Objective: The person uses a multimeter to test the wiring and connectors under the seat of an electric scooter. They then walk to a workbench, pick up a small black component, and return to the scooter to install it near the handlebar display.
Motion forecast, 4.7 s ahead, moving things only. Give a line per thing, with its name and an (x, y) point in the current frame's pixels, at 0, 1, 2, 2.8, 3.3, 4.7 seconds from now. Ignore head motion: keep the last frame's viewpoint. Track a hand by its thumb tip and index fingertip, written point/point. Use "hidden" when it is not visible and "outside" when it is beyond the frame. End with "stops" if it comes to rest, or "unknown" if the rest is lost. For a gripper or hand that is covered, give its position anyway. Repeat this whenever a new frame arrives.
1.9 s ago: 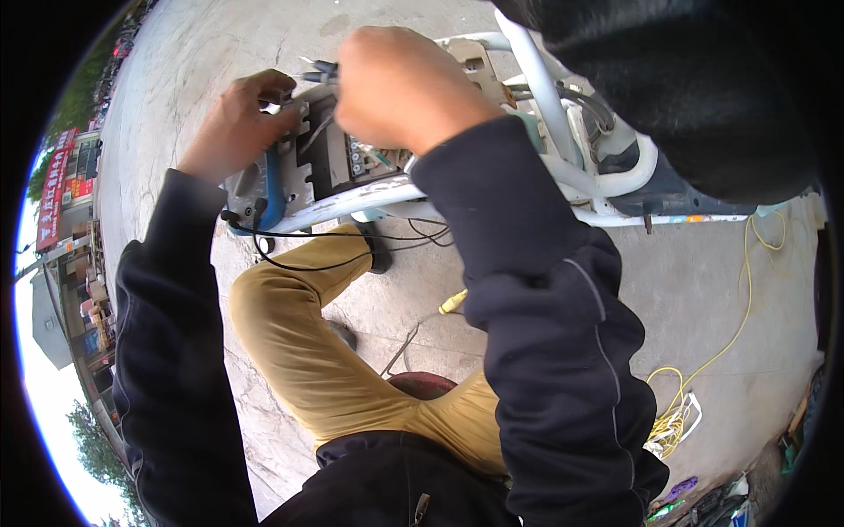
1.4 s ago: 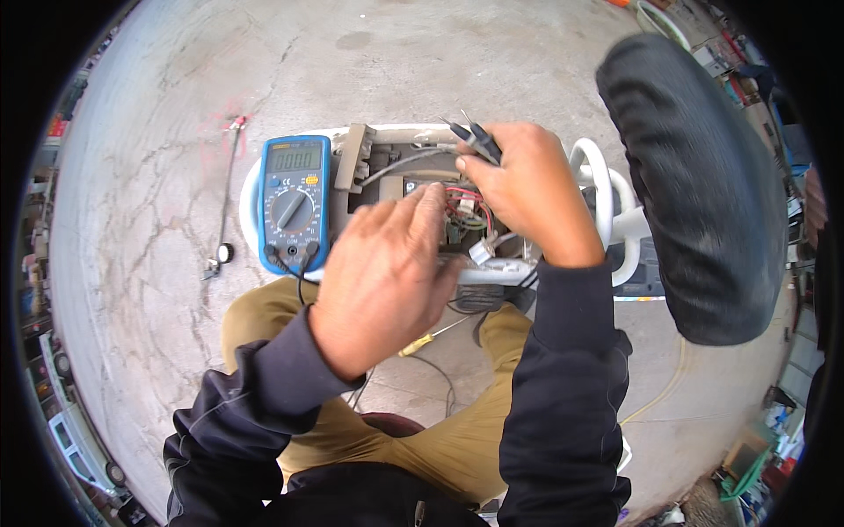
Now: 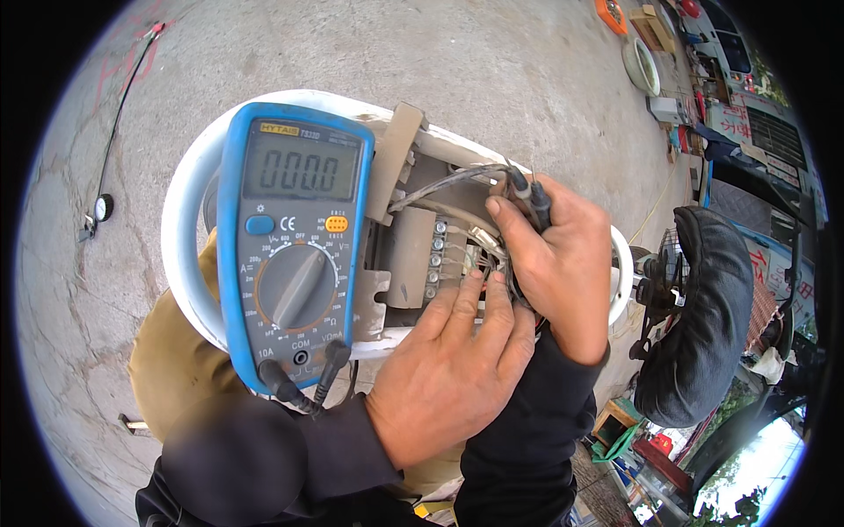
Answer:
black multimeter probe: (541, 203) (627, 210) (594, 251) (579, 224) (597, 244) (537, 281)
grey multimeter probe: (522, 191) (615, 187) (579, 235) (564, 209) (584, 228) (523, 284)
grey cable with white plug: (455, 177) (514, 151) (522, 146) (516, 85) (527, 96) (528, 116)
wire bundle with white connectors: (491, 257) (521, 267) (515, 270) (518, 270) (514, 266) (510, 270)
left hand: (502, 356)/(518, 304) (491, 359)/(516, 298) (490, 359)/(504, 303) (480, 356)/(504, 299) (478, 361)/(511, 297) (472, 236)/(465, 238)
right hand: (504, 207)/(509, 193) (574, 164)/(575, 176) (547, 237)/(541, 209) (526, 204)/(529, 193) (540, 224)/(542, 211) (499, 293)/(543, 245)

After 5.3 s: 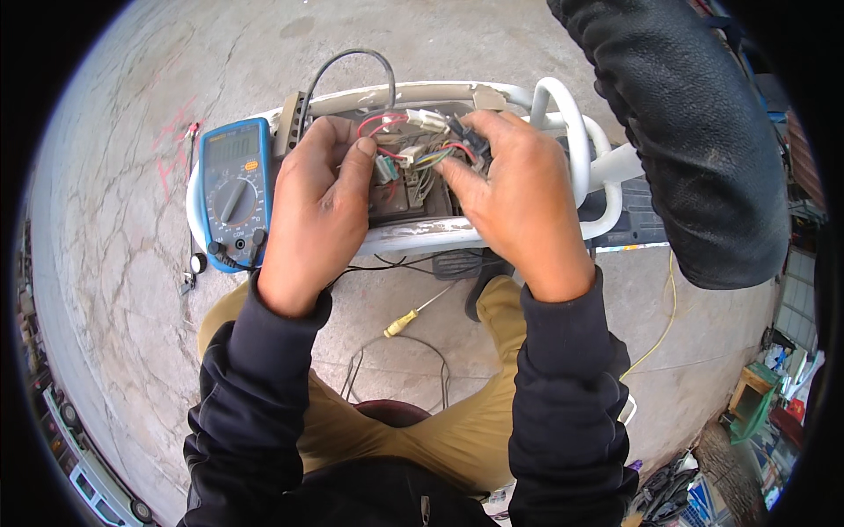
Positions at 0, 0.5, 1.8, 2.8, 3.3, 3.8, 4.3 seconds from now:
black multimeter probe: (476, 141) (480, 102) (547, 170) (537, 139) (534, 140) (528, 164) (512, 164)
grey multimeter probe: (460, 133) (465, 99) (530, 157) (520, 137) (518, 137) (512, 157) (496, 159)
wire bundle with white connectors: (415, 155) (419, 139) (427, 138) (430, 139) (426, 141) (431, 147) (430, 152)
left hand: (370, 138)/(376, 141) (371, 164)/(393, 143) (384, 179)/(407, 146) (379, 187)/(413, 166) (383, 180)/(387, 159) (398, 180)/(389, 141) (398, 204)/(403, 188)
right hand: (447, 163)/(465, 127) (439, 130)/(465, 111) (487, 173)/(506, 151) (483, 137)/(477, 130) (486, 142)/(474, 132) (477, 160)/(465, 163) (465, 169)/(455, 174)

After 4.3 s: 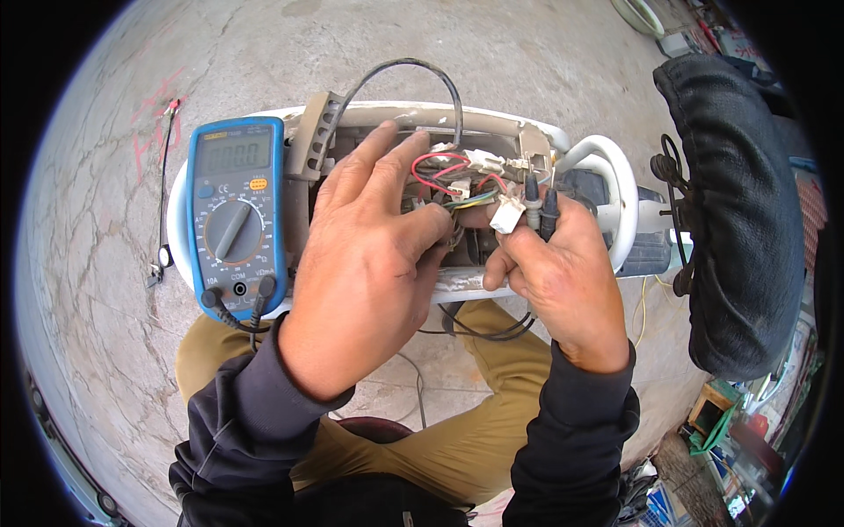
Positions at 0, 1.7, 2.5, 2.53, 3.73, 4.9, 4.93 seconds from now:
black multimeter probe: (549, 217) (541, 182) (551, 183) (552, 185) (560, 204) (514, 193) (513, 194)
grey multimeter probe: (533, 208) (531, 174) (538, 174) (539, 175) (545, 197) hidden hidden
wire bundle with white connectors: (464, 188) (444, 180) (452, 182) (452, 181) (467, 194) (457, 192) (456, 192)
left hand: (419, 242)/(431, 227) (417, 222)/(402, 217) (414, 237)/(426, 228) (417, 238)/(430, 229) (401, 275)/(446, 240) (395, 279)/(437, 248) (393, 279)/(437, 248)
right hand: (502, 216)/(483, 214) (501, 196)/(487, 185) (511, 182)/(490, 172) (512, 183)/(490, 175) (512, 207)/(496, 183) (468, 212)/(483, 173) (469, 216)/(482, 173)

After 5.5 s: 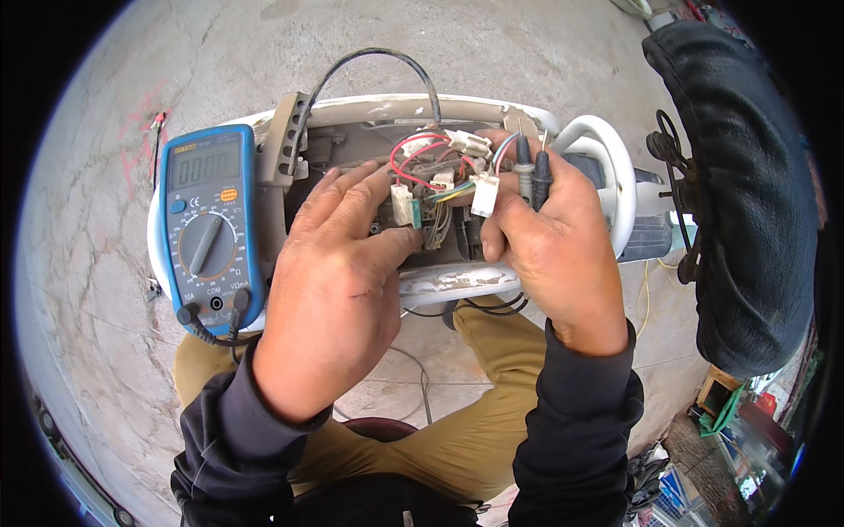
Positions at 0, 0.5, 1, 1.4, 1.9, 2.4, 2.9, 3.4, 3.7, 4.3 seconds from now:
black multimeter probe: (541, 182) (533, 193) (509, 196) (498, 192) (497, 196) (514, 206) (498, 242) (494, 237) (527, 286) (442, 363)
grey multimeter probe: (525, 174) (516, 185) (491, 193) (480, 192) (479, 191) (499, 193) (477, 234) (474, 228) (504, 281) hidden
left hand: (376, 264)/(410, 235) (377, 250)/(418, 213) (378, 249)/(421, 207) (374, 240)/(411, 210) (376, 239)/(413, 207) (379, 236)/(419, 205) (392, 241)/(420, 208) (404, 253)/(422, 210) (409, 274)/(423, 227) (470, 399)/(468, 346)
right hand: (493, 180)/(474, 168) (493, 205)/(489, 164) (478, 211)/(480, 181) (461, 212)/(471, 175) (459, 210)/(476, 163) (471, 219)/(495, 173) (477, 241)/(474, 217) (466, 233)/(464, 216) (467, 291)/(455, 279) (429, 393)/(409, 357)

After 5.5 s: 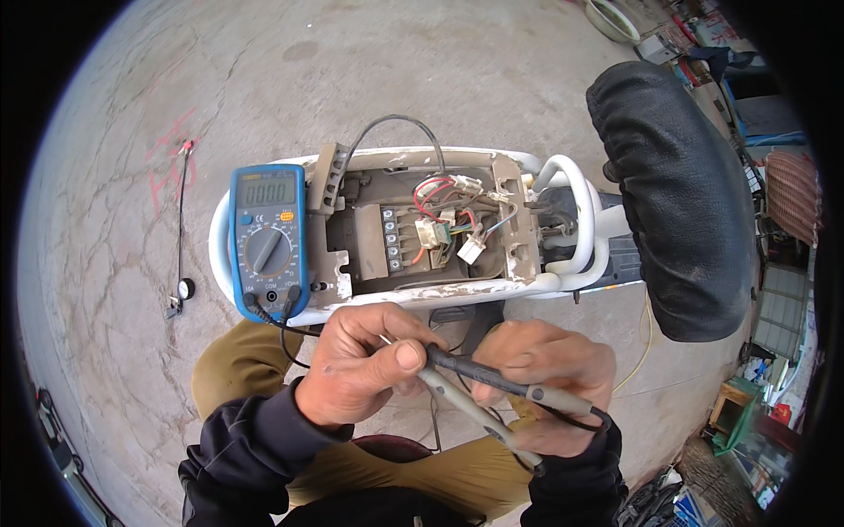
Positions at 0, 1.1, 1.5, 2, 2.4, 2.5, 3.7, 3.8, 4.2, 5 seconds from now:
black multimeter probe: (501, 381) (492, 232) (510, 242) (522, 210) (501, 215) (506, 219) (575, 285) (575, 283) (572, 291) (526, 234)
grey multimeter probe: (464, 402) (386, 330) hidden hidden hidden hidden (376, 327) (382, 323) (378, 315) (376, 309)
left hand: (407, 352)/(432, 348) (412, 236)/(409, 223) (445, 255)/(415, 215) (438, 255)/(418, 220) (434, 274)/(426, 233) (437, 272)/(426, 229) (424, 230)/(425, 226) (415, 220)/(417, 224) (395, 220)/(403, 218) (389, 218)/(402, 219)
right hand: (507, 447)/(501, 370) (479, 260)/(493, 211) (492, 263)/(498, 231) (497, 228)/(506, 195) (487, 231)/(480, 201) (491, 236)/(483, 208) (575, 276)/(535, 266) (580, 276)/(534, 270) (539, 292)/(543, 265) (532, 233)/(510, 222)

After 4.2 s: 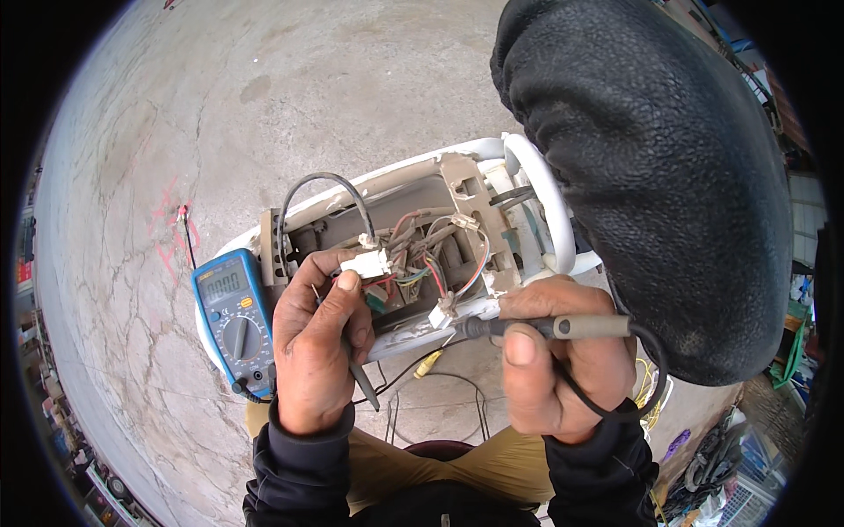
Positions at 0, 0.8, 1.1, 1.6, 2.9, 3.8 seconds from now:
black multimeter probe: (541, 327) (489, 250) (487, 249) (471, 345) (408, 360) (409, 330)
grey multimeter probe: (356, 369) (352, 365) (352, 364) (346, 324) hidden hidden
left hand: (347, 271)/(360, 262) (339, 272)/(359, 262) (341, 271)/(362, 263) (391, 295)/(381, 261) (437, 386)/(410, 335) (412, 366)/(395, 344)
right hand: (493, 341)/(502, 299) (493, 250)/(469, 238) (493, 252)/(470, 237) (444, 369)/(444, 343) (409, 367)/(376, 323) (435, 233)/(421, 218)

